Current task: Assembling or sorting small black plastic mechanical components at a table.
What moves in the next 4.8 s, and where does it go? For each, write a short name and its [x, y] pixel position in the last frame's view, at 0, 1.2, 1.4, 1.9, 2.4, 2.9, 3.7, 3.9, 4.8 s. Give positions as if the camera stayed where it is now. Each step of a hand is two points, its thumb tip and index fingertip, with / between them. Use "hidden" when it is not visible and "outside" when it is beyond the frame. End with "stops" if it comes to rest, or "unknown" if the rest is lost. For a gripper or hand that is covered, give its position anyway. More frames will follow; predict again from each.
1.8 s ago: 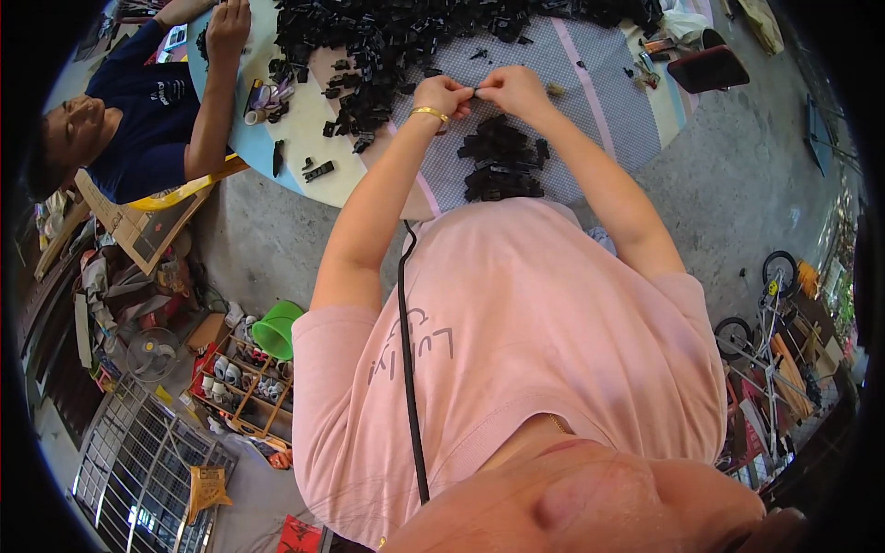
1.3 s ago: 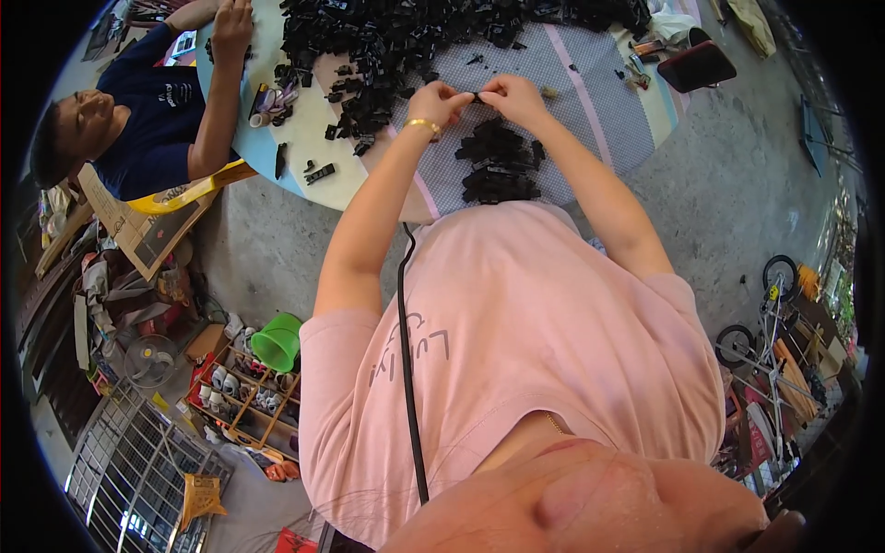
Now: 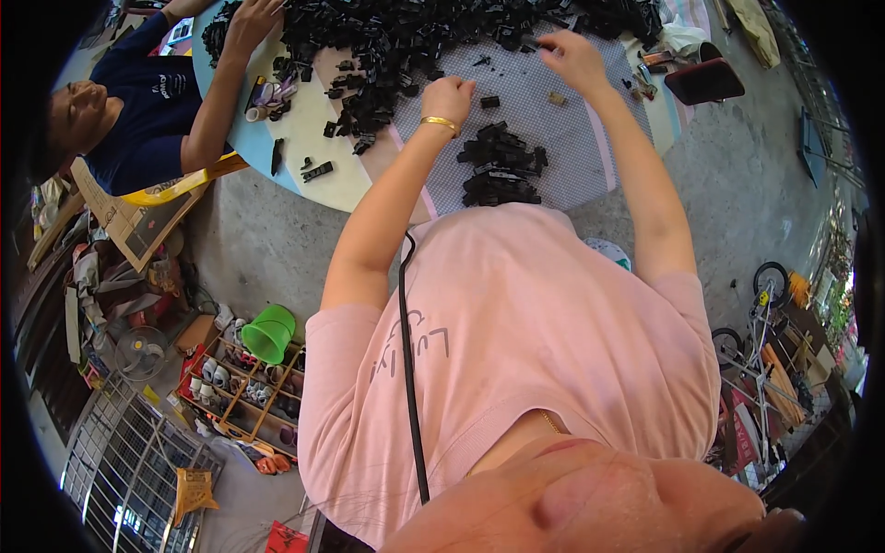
long black plastic piece: [545, 46] [510, 112] hidden hidden hidden hidden hidden hidden hidden
short black plastic clip: hidden hidden hidden [431, 60] [491, 99] [489, 101] hidden hidden hidden
long black plastic piece: hidden hidden hidden [555, 47] [511, 95] [500, 98] hidden hidden hidden
long black plastic piece: hidden hidden hidden hidden [543, 38] [543, 38] [540, 37] [535, 51] [503, 94]
left hand: [475, 85]/[459, 92] [489, 116]/[481, 120] [487, 177]/[486, 167] [439, 76]/[436, 64] [480, 104]/[474, 90] [487, 103]/[478, 110] [494, 169]/[495, 158] [485, 164]/[484, 154] [461, 93]/[470, 87]
right hand: [541, 54]/[541, 44] [530, 65]/[533, 70] [577, 28]/[590, 26] [552, 58]/[561, 48] [510, 101]/[509, 91] [495, 105]/[498, 97] [549, 35]/[545, 24] [547, 55]/[545, 45] [510, 100]/[507, 89]

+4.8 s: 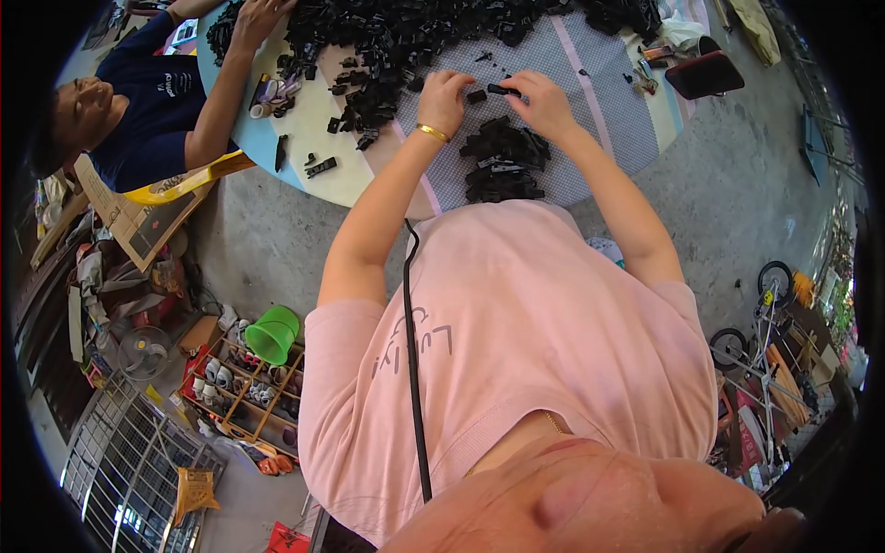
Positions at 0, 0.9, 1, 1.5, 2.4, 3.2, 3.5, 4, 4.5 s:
long black plastic piece: [502, 90] [481, 93] [480, 96] [481, 96] [482, 96] [484, 101] hidden hidden hidden
long black plastic piece: hidden hidden hidden hidden hidden hidden hidden [550, 49] [500, 97]
left hand: [461, 90]/[469, 84] [473, 97]/[469, 108] [473, 99]/[469, 107] [471, 100]/[470, 106] [472, 97]/[471, 105] [474, 106]/[468, 112] [496, 189]/[491, 174] [425, 86]/[419, 86] [480, 88]/[475, 85]
right hand: [509, 95]/[506, 85] [482, 92]/[484, 91] [483, 95]/[485, 93] [483, 95]/[485, 93] [482, 93]/[486, 94] [482, 95]/[491, 97] [599, 30]/[602, 22] [543, 58]/[540, 44] [499, 102]/[498, 91]

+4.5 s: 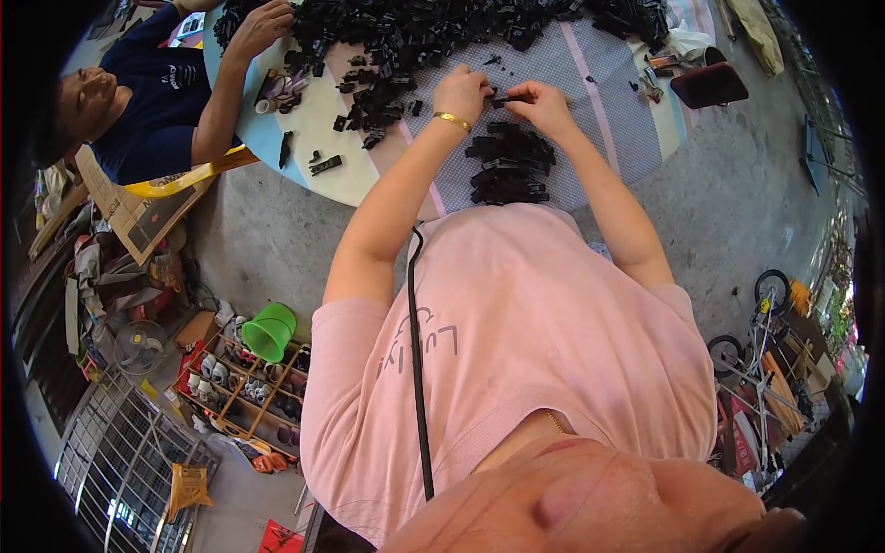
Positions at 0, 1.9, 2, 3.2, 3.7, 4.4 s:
short black plastic clip: hidden [447, 73] [447, 73] [447, 73] [447, 73] [492, 94]
left hand: [487, 91]/[481, 88] [484, 107]/[476, 92] [484, 107]/[476, 92] [486, 113]/[480, 115] [470, 119]/[463, 112] [486, 91]/[483, 87]
right hand: [505, 105]/[504, 94] [494, 98]/[495, 92] [494, 98]/[495, 92] [530, 60]/[535, 59] [604, 30]/[608, 17] [520, 88]/[510, 77]

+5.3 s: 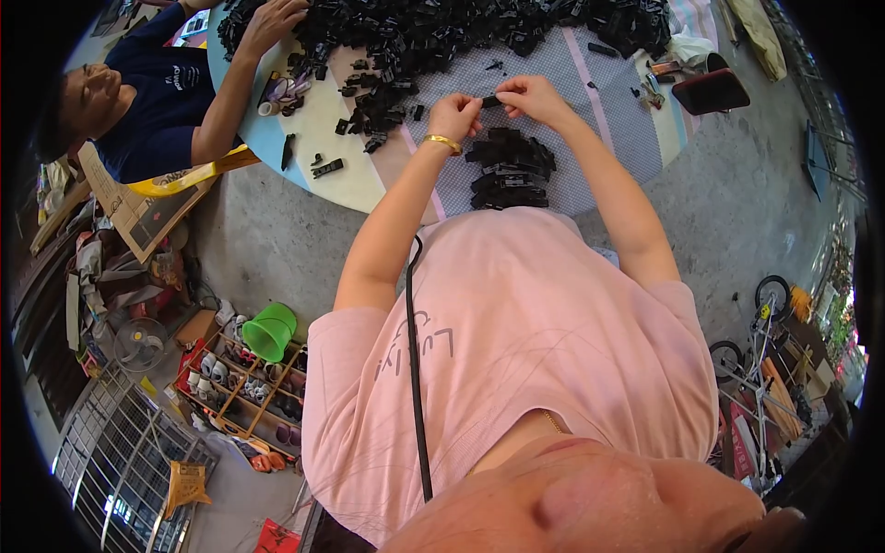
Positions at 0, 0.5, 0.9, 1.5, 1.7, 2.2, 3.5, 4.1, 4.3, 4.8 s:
short black plastic clip: [418, 112] [418, 112] [418, 112] [418, 112] [418, 112] [487, 96] [481, 96] hidden hidden hidden
long black plastic piece: hidden hidden hidden hidden [595, 51] [522, 81] [490, 94] hidden hidden hidden
short black plastic clip: hidden hidden hidden hidden hidden hidden hidden hidden [387, 77] [487, 104]
long black plastic piece: [603, 50] [603, 50] [603, 50] [603, 50] [603, 50] [603, 50] [603, 50] [600, 51] [564, 59] [517, 104]
left hand: [479, 100]/[479, 107] [486, 103]/[481, 110] [488, 102]/[482, 111] [504, 185]/[499, 173] [444, 130]/[432, 121] [487, 107]/[483, 107] [478, 98]/[472, 106] [464, 150]/[461, 142] [403, 91]/[398, 80] [482, 102]/[486, 97]
right hand: [496, 94]/[494, 92] [497, 99]/[496, 96] [496, 96]/[505, 100] [600, 48]/[596, 34] [598, 56]/[596, 45] [521, 90]/[525, 78] [488, 96]/[494, 94] [599, 55]/[598, 45] [561, 65]/[557, 48] [518, 107]/[519, 96]

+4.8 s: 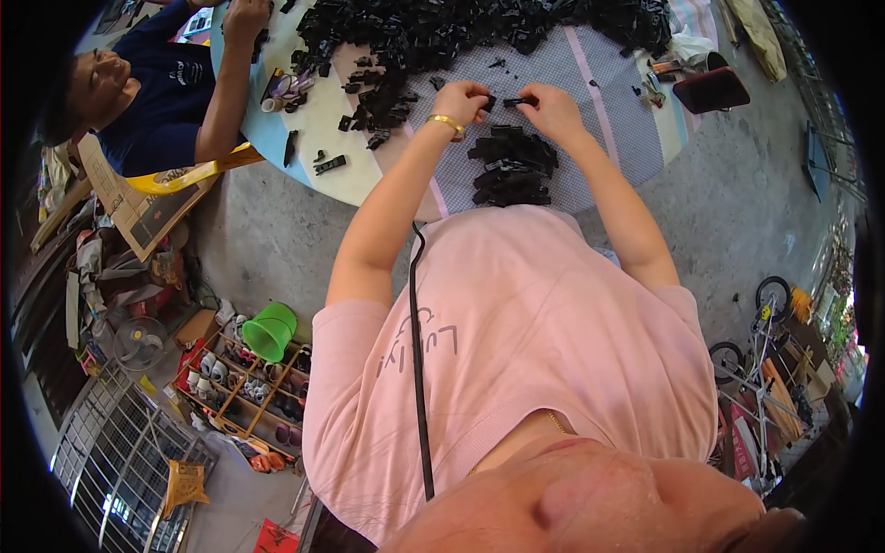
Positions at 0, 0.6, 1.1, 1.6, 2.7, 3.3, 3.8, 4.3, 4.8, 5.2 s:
long black plastic piece: [519, 101] [512, 102] [506, 96] [497, 96] [494, 94] hidden hidden hidden hidden hidden
short black plastic clip: [438, 83] [438, 83] [438, 83] [438, 83] [438, 83] [438, 83] [446, 78] [497, 103] [500, 106] [500, 113]
long black plastic piece: hidden hidden hidden hidden hidden hidden [529, 88] [521, 95] stops
left hand: [483, 100]/[487, 95] [481, 104]/[487, 87] [487, 102]/[480, 105] [490, 99]/[485, 110] [485, 94]/[484, 114] [505, 197]/[490, 189] [450, 81]/[435, 83] [491, 105]/[489, 106] [496, 108]/[498, 117] [501, 118]/[496, 105]
right hand: [520, 106]/[520, 95] [520, 107]/[518, 97] [500, 101]/[497, 92] [494, 98]/[499, 95] [491, 91]/[499, 94] [615, 42]/[631, 44] [527, 88]/[521, 74] [519, 97]/[517, 74] [513, 95]/[516, 90] [517, 94]/[523, 92]

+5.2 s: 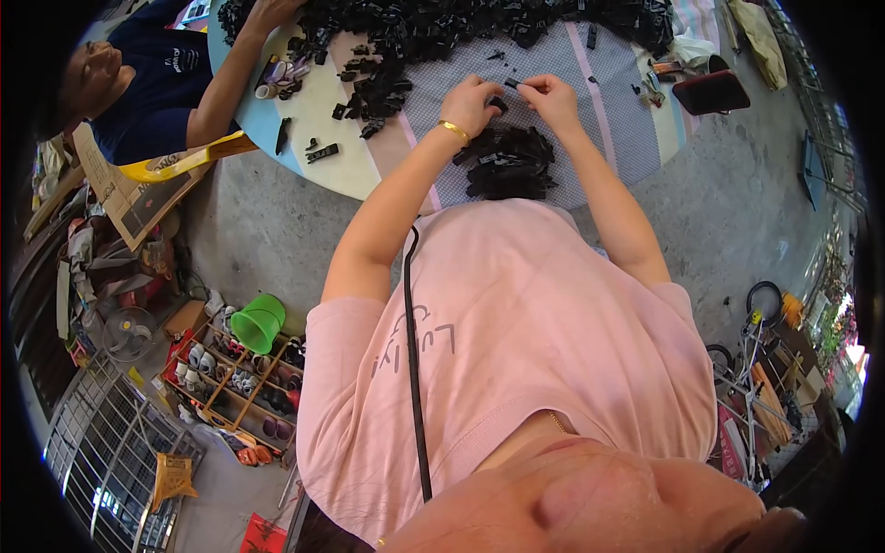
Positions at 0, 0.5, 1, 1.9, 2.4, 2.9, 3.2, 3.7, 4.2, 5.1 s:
long black plastic piece: [514, 84] [514, 98] [515, 99] [512, 103] hidden hidden hidden hidden hidden hidden
short black plastic clip: hidden hidden hidden hidden hidden [452, 75] [492, 101] [488, 102] [490, 103] [484, 118]
long black plastic piece: [592, 37] [592, 37] [592, 37] [592, 37] [596, 33] [530, 80] [506, 87] [494, 99] [496, 100] [496, 117]
left hand: [499, 110]/[494, 97] [499, 104]/[485, 102] [499, 97]/[487, 100] [504, 96]/[488, 98] [480, 125]/[460, 130] [444, 81]/[445, 78] [488, 112]/[489, 105] [483, 101]/[476, 105] [485, 101]/[480, 105] [479, 119]/[467, 124]
right hand: [516, 87]/[522, 85] [511, 104]/[509, 94] [512, 105]/[514, 96] [509, 103]/[517, 107] [591, 37]/[600, 26] [530, 73]/[533, 73] [510, 83]/[508, 85] [491, 98]/[494, 101] [494, 106]/[498, 104] [553, 40]/[556, 35]

